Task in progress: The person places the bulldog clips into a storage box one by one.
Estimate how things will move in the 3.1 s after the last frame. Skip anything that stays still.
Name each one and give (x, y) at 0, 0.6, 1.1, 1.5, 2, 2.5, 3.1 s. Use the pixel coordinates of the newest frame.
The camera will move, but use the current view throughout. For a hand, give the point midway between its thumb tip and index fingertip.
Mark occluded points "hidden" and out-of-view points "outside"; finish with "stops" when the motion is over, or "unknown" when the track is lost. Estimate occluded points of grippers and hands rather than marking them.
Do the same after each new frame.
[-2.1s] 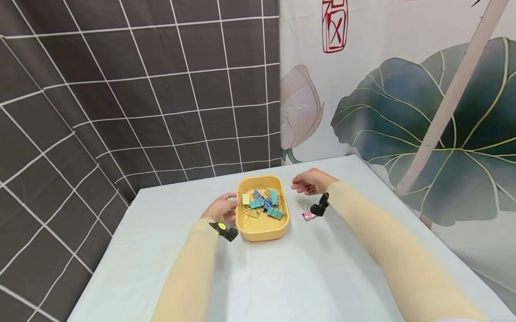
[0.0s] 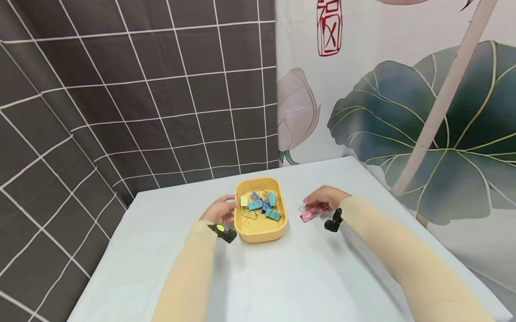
pink bulldog clip: (307, 216) (307, 214) (303, 202) (295, 195) (283, 190) (270, 189) (263, 194)
right hand: (308, 205) (308, 205) (304, 193) (297, 185) (284, 181) (269, 180) (264, 164)

